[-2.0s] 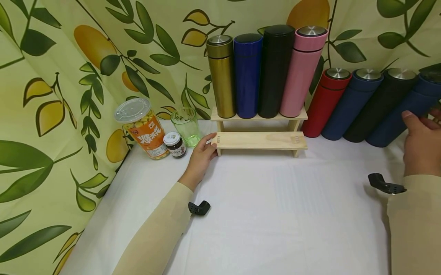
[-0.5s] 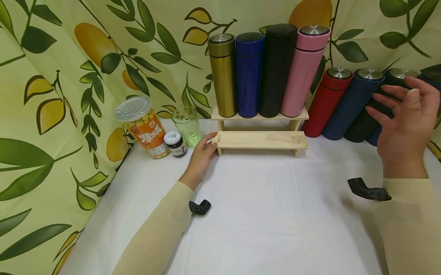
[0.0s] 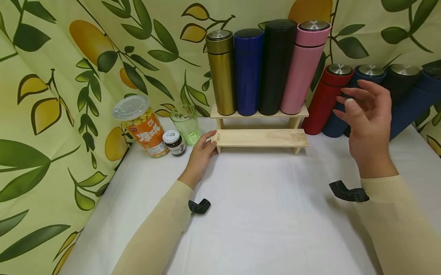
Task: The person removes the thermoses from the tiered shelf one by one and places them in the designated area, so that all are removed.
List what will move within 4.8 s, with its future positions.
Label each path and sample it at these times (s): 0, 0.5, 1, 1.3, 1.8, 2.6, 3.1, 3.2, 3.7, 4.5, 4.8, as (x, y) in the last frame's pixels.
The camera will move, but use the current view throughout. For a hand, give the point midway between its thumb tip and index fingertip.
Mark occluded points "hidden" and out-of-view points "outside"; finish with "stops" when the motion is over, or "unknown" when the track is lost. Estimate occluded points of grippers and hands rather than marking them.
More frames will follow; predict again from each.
pink thermos: (303, 70) (303, 70) (303, 70) (302, 69) (303, 69) (315, 79) (338, 87) (341, 88) (342, 106) (333, 116) (333, 116)
right hand: (360, 90) (326, 91) (314, 79) (308, 73) (306, 70) (318, 82) (338, 92) (342, 94) (346, 109) (340, 117) (339, 117)

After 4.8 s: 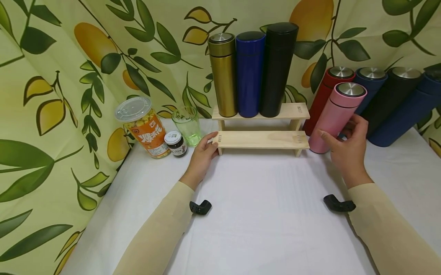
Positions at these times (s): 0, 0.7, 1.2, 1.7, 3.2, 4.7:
right hand: (340, 119) (342, 119) (355, 113) (365, 107) (310, 93) (279, 78)

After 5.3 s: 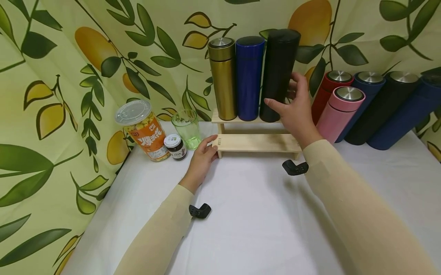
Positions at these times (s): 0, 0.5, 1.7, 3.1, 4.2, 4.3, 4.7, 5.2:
tall all-black thermos: (278, 76) (282, 85) (334, 114) (387, 113) (367, 123) stops
right hand: (280, 84) (284, 93) (332, 126) (385, 122) (370, 129) stops

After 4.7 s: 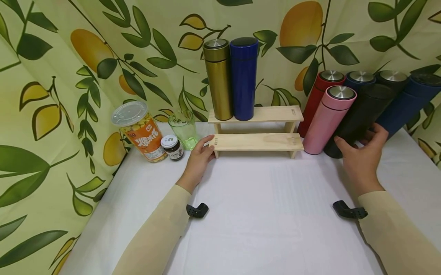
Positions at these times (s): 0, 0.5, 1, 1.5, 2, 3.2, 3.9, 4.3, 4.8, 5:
right hand: (361, 127) (362, 127) (370, 123) (382, 115) (384, 112) (283, 105) (256, 90) (248, 84) stops

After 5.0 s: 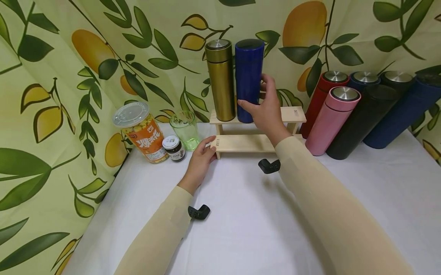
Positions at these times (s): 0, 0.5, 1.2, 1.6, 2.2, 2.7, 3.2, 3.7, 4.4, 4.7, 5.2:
glossy royal blue thermos: (248, 81) (257, 89) (279, 106) (300, 118) (348, 115) (397, 105) (417, 111) (419, 116) (408, 123) (399, 128) (395, 131)
right hand: (251, 85) (260, 94) (281, 114) (302, 125) (349, 125) (393, 115) (430, 112) (438, 119) (414, 128) (404, 131) (398, 133)

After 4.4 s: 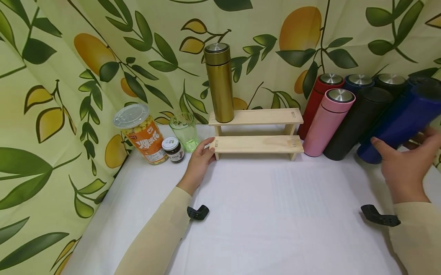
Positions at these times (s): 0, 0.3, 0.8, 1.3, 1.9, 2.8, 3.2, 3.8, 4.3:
glossy royal blue thermos: (398, 122) (389, 127) (385, 131) (386, 130) (385, 128) (389, 124) stops
right hand: (407, 128) (398, 132) (392, 134) (392, 133) (390, 132) (412, 123) (425, 117) (421, 108) (362, 120)

